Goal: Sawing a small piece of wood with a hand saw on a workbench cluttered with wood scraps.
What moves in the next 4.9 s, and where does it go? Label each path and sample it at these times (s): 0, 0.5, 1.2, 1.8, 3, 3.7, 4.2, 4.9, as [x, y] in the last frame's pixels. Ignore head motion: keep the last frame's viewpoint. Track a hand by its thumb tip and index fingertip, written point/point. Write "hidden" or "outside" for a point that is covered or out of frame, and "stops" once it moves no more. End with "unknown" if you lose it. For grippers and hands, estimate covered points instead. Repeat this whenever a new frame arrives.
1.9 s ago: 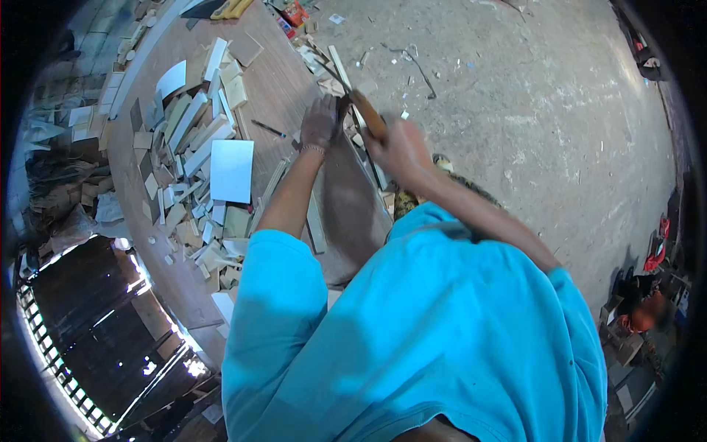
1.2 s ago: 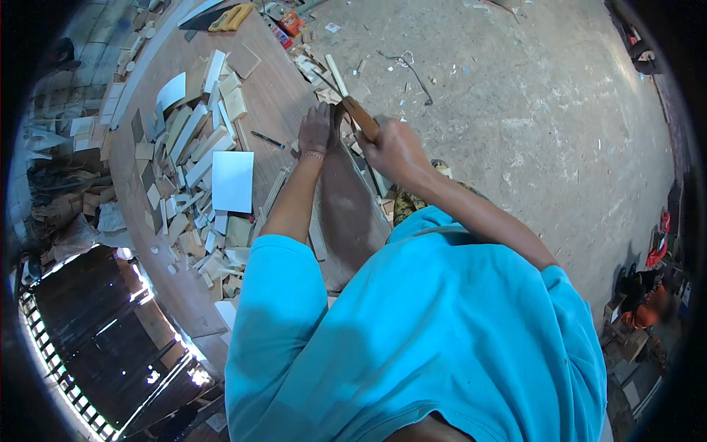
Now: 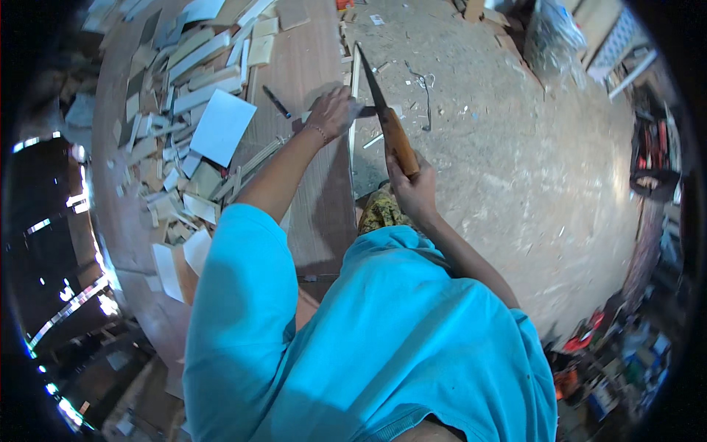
hand saw with brown wooden handle: [386, 114] [381, 124] [380, 124] [375, 121] [374, 114] [387, 135] [377, 109] [384, 124]
left hand: [353, 104]/[350, 100] [361, 124]/[360, 120] [356, 115]/[354, 112] [356, 116]/[354, 106] [357, 118]/[348, 105] [363, 118]/[354, 101] [360, 115]/[348, 98] [352, 116]/[348, 100]
right hand: [391, 160]/[394, 159] [390, 163]/[393, 165] [387, 167]/[397, 176] [383, 157]/[394, 165] [377, 155]/[391, 162] [389, 186]/[401, 191] [381, 147]/[393, 152] [385, 169]/[396, 170]

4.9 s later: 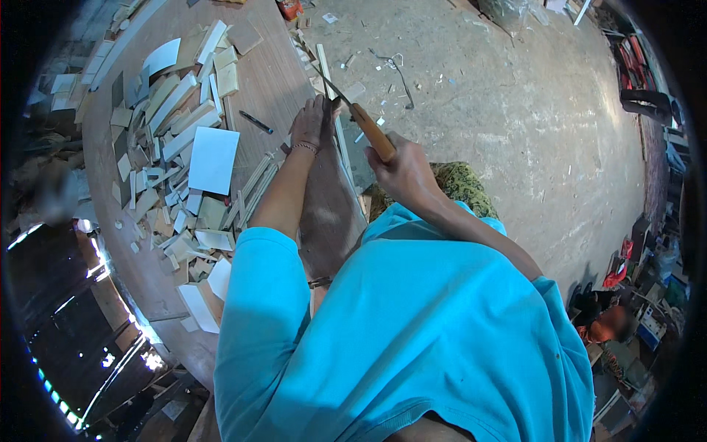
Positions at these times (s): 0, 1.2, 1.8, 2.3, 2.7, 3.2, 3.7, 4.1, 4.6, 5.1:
hand saw with brown wooden handle: [356, 110] [351, 95] [348, 95] [352, 98] [352, 92] [359, 91] [357, 102] [358, 97] [385, 42] outside
small thin wooden strip: [331, 105] [332, 102] [331, 105] [333, 104] [333, 102] [337, 100] [329, 101] [334, 104] [351, 65] outside
left hand: [330, 113]/[322, 100] [337, 109]/[327, 98] [324, 111]/[319, 99] [333, 110]/[322, 104] [334, 114]/[325, 107] [340, 109]/[328, 101] [332, 114]/[321, 106] [333, 110]/[323, 101] [350, 69]/[342, 63] outside
right hand: [369, 153]/[381, 151] [360, 136]/[373, 134] [361, 134]/[373, 134] [367, 135]/[380, 133] [368, 133]/[379, 131] [374, 127]/[385, 128] [372, 143]/[385, 139] [375, 131]/[389, 133] [405, 76]/[414, 78] outside

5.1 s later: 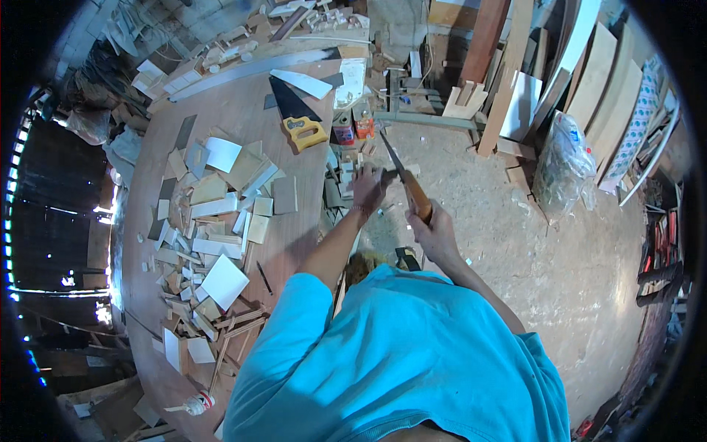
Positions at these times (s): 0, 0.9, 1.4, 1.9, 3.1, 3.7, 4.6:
hand saw with brown wooden handle: [407, 177] [379, 75] [380, 71] [374, 61] [373, 46] stops
small thin wooden strip: [387, 176] [365, 112] [364, 102] [366, 90] [365, 74] [365, 69] [364, 66]
left hand: [390, 181]/[382, 174] [366, 107]/[356, 103] [369, 103]/[360, 91] [366, 95]/[363, 86] [363, 79]/[357, 73] [361, 75]/[359, 68] [362, 68]/[347, 52]
right hand: [409, 215]/[416, 214] [385, 91]/[389, 93] [383, 80]/[388, 84] [373, 75]/[380, 79] [367, 59]/[376, 63] [363, 60]/[373, 62] [362, 59]/[370, 63]

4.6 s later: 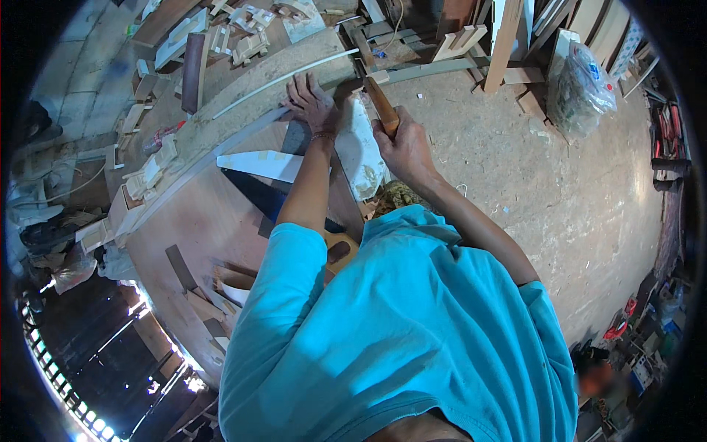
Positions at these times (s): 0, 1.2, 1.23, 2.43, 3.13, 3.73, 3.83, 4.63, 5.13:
hand saw with brown wooden handle: [371, 85] [371, 89] [369, 88] [380, 99] [368, 106] [372, 86] [370, 83] [371, 83] [365, 101]
right hand: [374, 128]/[387, 124] [369, 128]/[385, 132] [368, 127]/[384, 131] [382, 140]/[395, 138] [371, 151]/[384, 142] [376, 134]/[389, 132] [373, 125]/[387, 123] [371, 126]/[383, 120] [367, 148]/[379, 143]

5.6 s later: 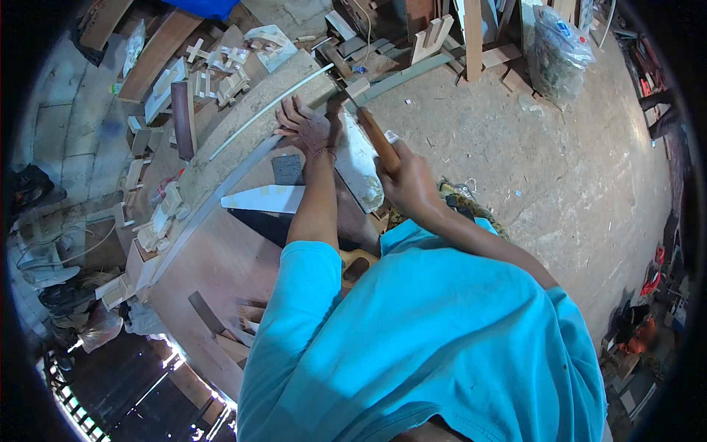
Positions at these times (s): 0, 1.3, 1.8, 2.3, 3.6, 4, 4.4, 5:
hand saw with brown wooden handle: [362, 113] [355, 95] [360, 119] [358, 118] [359, 93] [353, 91] [348, 91] [373, 122]
left hand: [336, 103]/[295, 96] [339, 101]/[304, 90] [309, 107]/[291, 98] [308, 105]/[286, 100] [336, 101]/[302, 94] [336, 101]/[306, 92] [345, 104]/[300, 95] [319, 113]/[300, 102]
right hand: [375, 159]/[386, 152] [366, 134]/[379, 131] [377, 160]/[386, 152] [378, 166]/[384, 154] [373, 139]/[382, 128] [371, 127]/[378, 121] [367, 129]/[378, 127] [393, 163]/[401, 159]

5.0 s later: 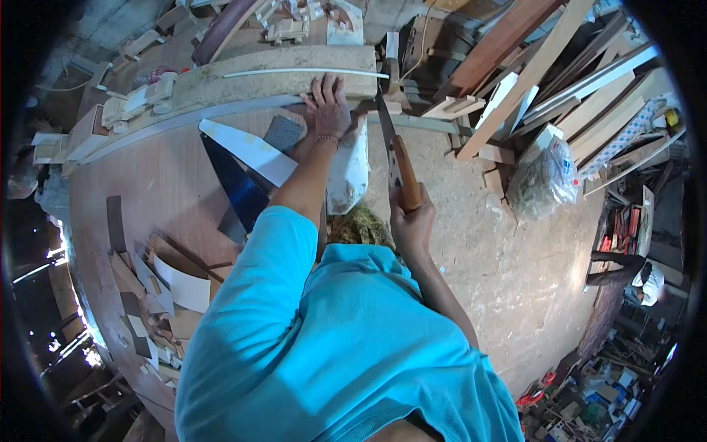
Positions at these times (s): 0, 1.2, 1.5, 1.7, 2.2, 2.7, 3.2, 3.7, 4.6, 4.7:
hand saw with brown wooden handle: [397, 141] [398, 138] [395, 124] [395, 123] [393, 116] [394, 134] [389, 139] [407, 117] [393, 106] [394, 108]
left hand: [341, 102]/[336, 83] [350, 96]/[339, 76] [350, 98]/[344, 79] [349, 96]/[342, 77] [349, 95]/[344, 77] [347, 96]/[342, 78] [344, 95]/[331, 75] [364, 102]/[336, 72] [374, 106]/[350, 76] [374, 108]/[350, 77]
right hand: [390, 184]/[397, 185] [392, 181]/[401, 182] [399, 166]/[407, 166] [394, 168]/[401, 171] [391, 160]/[400, 164] [392, 177]/[399, 178] [374, 183]/[387, 180] [382, 151]/[394, 152] [394, 128]/[405, 134] [395, 133]/[403, 136]

